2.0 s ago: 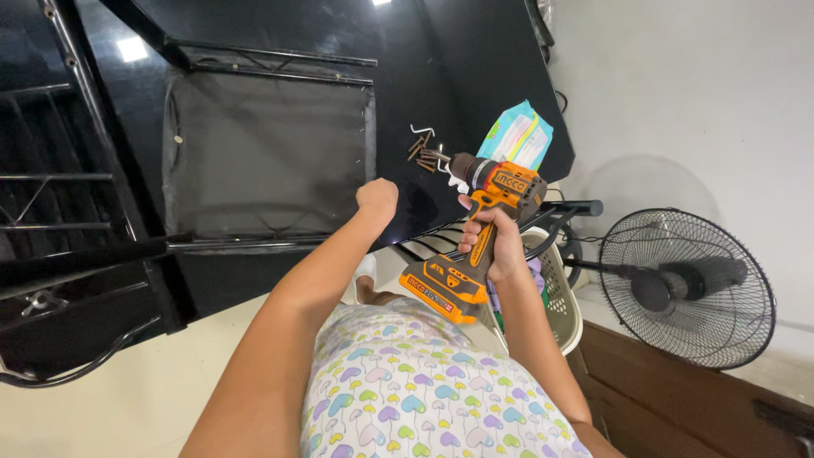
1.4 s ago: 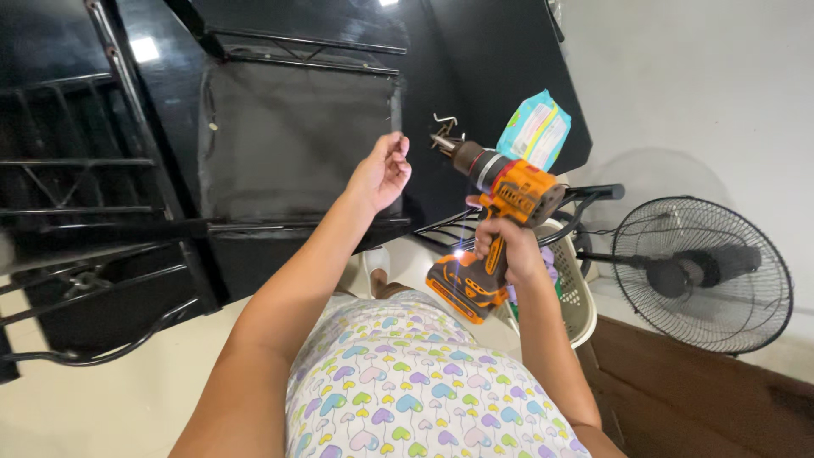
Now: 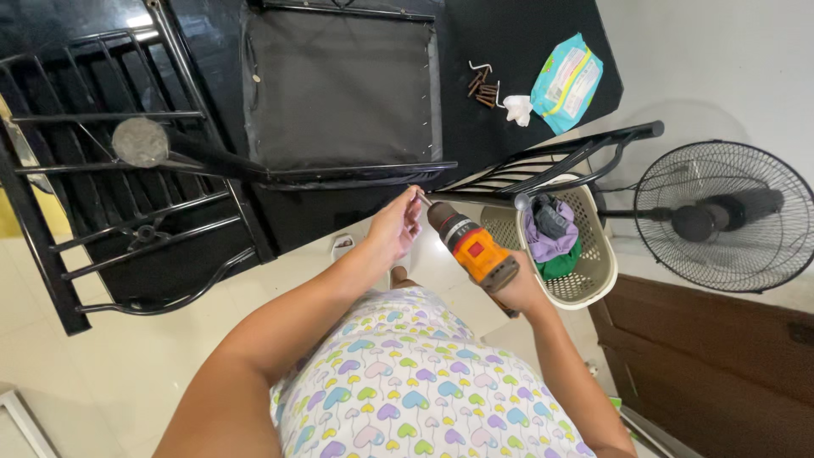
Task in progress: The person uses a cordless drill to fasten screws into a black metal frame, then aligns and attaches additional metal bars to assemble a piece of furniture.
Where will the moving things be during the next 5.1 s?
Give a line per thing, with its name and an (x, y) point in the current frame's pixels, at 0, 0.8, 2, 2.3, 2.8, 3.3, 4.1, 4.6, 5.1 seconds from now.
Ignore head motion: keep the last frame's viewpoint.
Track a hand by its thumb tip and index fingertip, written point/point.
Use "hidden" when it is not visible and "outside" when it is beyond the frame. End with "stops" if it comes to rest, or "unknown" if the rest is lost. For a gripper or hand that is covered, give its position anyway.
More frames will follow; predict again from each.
orange and black cordless drill: (477, 252) (462, 220) (462, 212) (465, 213) (468, 212) (471, 211) (467, 217) (466, 215) (464, 209)
left hand: (410, 190)/(415, 194) (410, 169)/(421, 176) (413, 173)/(419, 180) (410, 180)/(412, 179) (418, 174)/(419, 167) (414, 160)/(412, 164) (417, 165)/(414, 161) (418, 168)/(415, 163) (416, 171)/(414, 152)
right hand: (473, 279)/(477, 265) (450, 238)/(458, 227) (448, 226)/(452, 225) (449, 224)/(446, 212) (449, 223)/(446, 209) (450, 223)/(447, 207) (447, 229)/(446, 213) (446, 226)/(444, 211) (443, 219)/(445, 215)

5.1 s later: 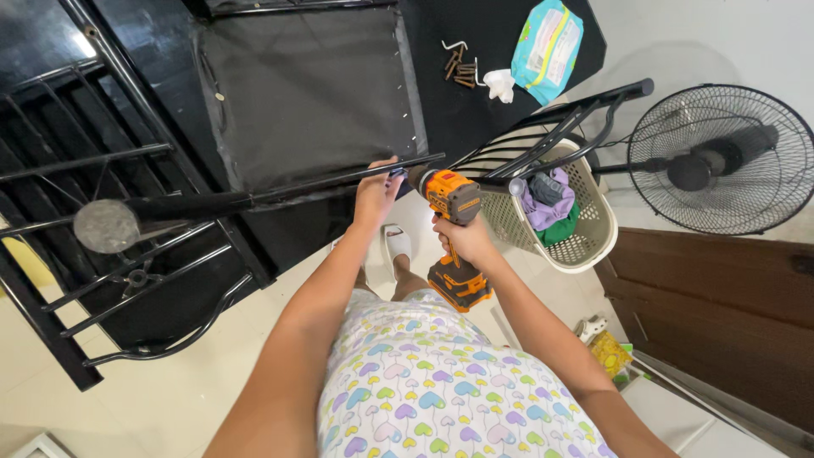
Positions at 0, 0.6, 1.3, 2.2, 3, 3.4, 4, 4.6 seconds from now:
orange and black cordless drill: (454, 212) (455, 216) (459, 214) (457, 210) (482, 133) (456, 126) (447, 122) (440, 117)
black metal chair frame with grey seat: (309, 102) (311, 108) (312, 104) (314, 107) (320, 102) (334, 106) (341, 114) (343, 109)
left hand: (401, 178)/(397, 158) (373, 175)/(348, 184) (375, 174)/(350, 184) (374, 172)/(350, 184) (375, 169)/(356, 179) (368, 169)/(357, 183) (362, 168)/(355, 177) (365, 166)/(358, 171)
right hand: (434, 226)/(436, 221) (438, 229)/(441, 227) (439, 226)/(443, 229) (438, 223)/(442, 225) (469, 163)/(472, 159) (444, 158)/(459, 157) (435, 148)/(457, 150) (445, 152)/(471, 128)

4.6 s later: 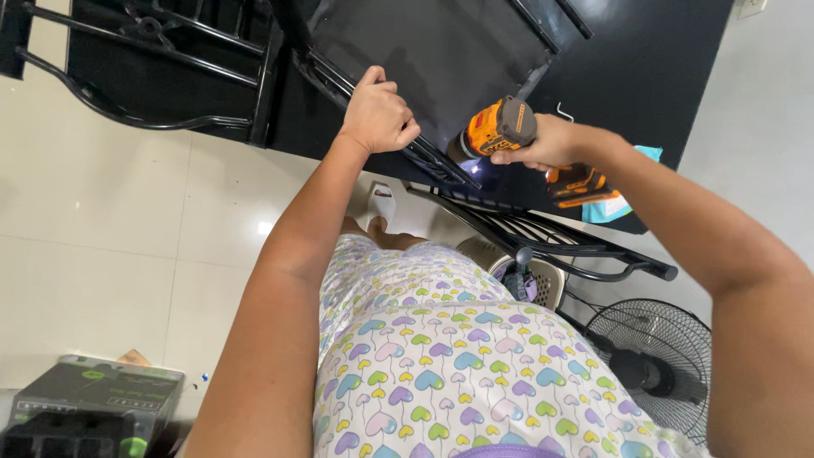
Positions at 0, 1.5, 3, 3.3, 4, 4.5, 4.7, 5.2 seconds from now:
orange and black cordless drill: (511, 134) (514, 135) (515, 133) (528, 143) (536, 136) (521, 143) (520, 144) (509, 139)
left hand: (411, 123)/(400, 123) (410, 123)/(400, 123) (410, 120)/(399, 121) (416, 164)/(413, 148) (410, 159)/(424, 149) (418, 150)/(409, 137) (419, 113)/(404, 113) (411, 116)/(399, 124)
right hand: (493, 165)/(524, 164) (499, 167)/(505, 145) (499, 165)/(516, 155) (507, 166)/(508, 158) (511, 135)/(506, 144) (502, 163)/(503, 164) (497, 166)/(508, 166) (489, 171)/(507, 159)

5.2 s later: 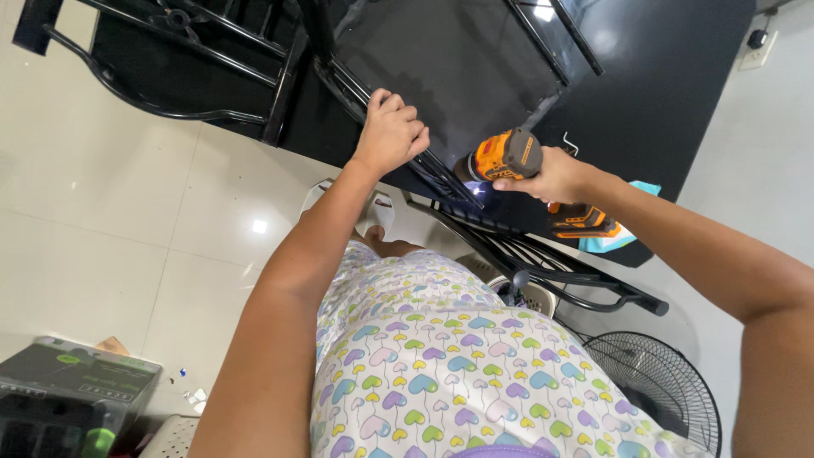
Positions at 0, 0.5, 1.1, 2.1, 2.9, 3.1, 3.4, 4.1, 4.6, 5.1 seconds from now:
orange and black cordless drill: (518, 160) (518, 158) (519, 159) (517, 157) (521, 160) (524, 169) (550, 178) (511, 250) (466, 263) (451, 236)
black metal chair frame with grey seat: (444, 76) (445, 77) (447, 78) (445, 79) (445, 79) (448, 80) (451, 74) (437, 61) (417, 47) (413, 50)
left hand: (425, 130)/(413, 137) (426, 130)/(414, 137) (425, 130)/(415, 136) (425, 134)/(414, 139) (426, 135)/(415, 140) (432, 137)/(415, 141) (437, 162)/(415, 139) (425, 171)/(408, 156) (422, 160)/(401, 149) (418, 160)/(397, 153)
right hand: (497, 189)/(514, 179) (496, 187)/(517, 184) (497, 187)/(521, 188) (495, 185)/(524, 189) (504, 186)/(516, 186) (505, 195)/(515, 195) (519, 193)/(533, 204) (485, 253)/(488, 235) (444, 257)/(450, 245) (433, 230)/(436, 222)

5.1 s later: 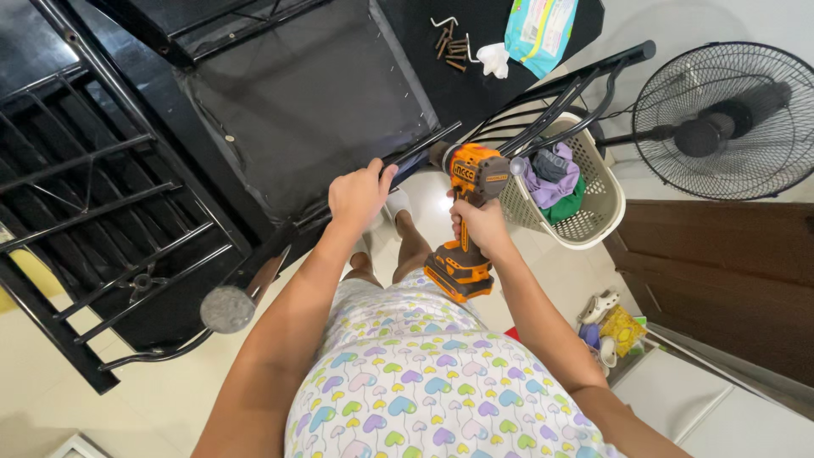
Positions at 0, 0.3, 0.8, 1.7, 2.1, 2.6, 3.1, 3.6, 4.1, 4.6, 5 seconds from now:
orange and black cordless drill: (471, 197) (468, 202) (465, 197) (467, 196) (469, 195) (467, 198) (469, 192) (446, 191) (456, 193) (459, 195) (463, 195)
left hand: (394, 168)/(377, 177) (395, 167)/(379, 176) (396, 168)/(378, 177) (395, 169)/(379, 179) (394, 169)/(379, 179) (395, 168)/(379, 178) (392, 171)/(377, 175) (368, 187)/(374, 172) stops
right hand: (453, 207)/(451, 197) (450, 210)/(447, 200) (448, 207)/(446, 197) (451, 208)/(455, 208) (451, 210)/(454, 207) (449, 210)/(454, 214) (453, 194)/(448, 189) (433, 173)/(437, 181) (438, 188)/(444, 192) (437, 201)/(440, 206) (441, 208)/(446, 209)

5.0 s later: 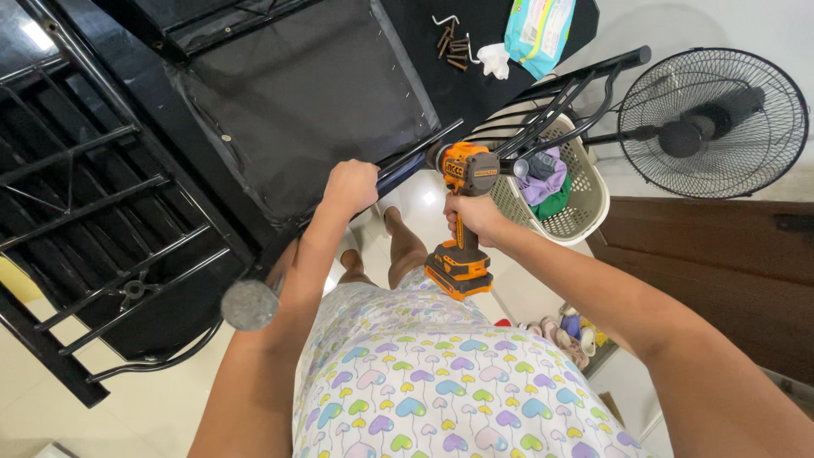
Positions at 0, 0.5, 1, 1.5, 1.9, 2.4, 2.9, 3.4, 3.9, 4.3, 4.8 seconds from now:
orange and black cordless drill: (467, 195) (464, 193) (479, 192) (534, 168) (577, 103) (570, 51) (545, 53) (511, 73) stops
black metal chair frame with grey seat: (307, 109) (307, 111) (307, 110) (306, 99) (331, 88) (344, 91) (355, 91) (371, 95) (375, 97) stops
left hand: (367, 183)/(375, 176) (366, 184)/(377, 171) (386, 181)/(374, 176) (411, 160)/(405, 135) (437, 131)/(438, 139) (442, 136)/(443, 141) (450, 147)/(446, 145) (443, 158)/(411, 157) (446, 156)/(414, 160) stops
right hand: (445, 208)/(450, 209) (453, 212)/(456, 210) (463, 203)/(454, 190) (516, 179)/(508, 162) (552, 131)/(542, 99) (556, 87)/(533, 62) (549, 91)/(542, 81) (506, 102)/(536, 85) (503, 96)/(517, 90) (506, 101)/(527, 86) (513, 101)/(541, 75)

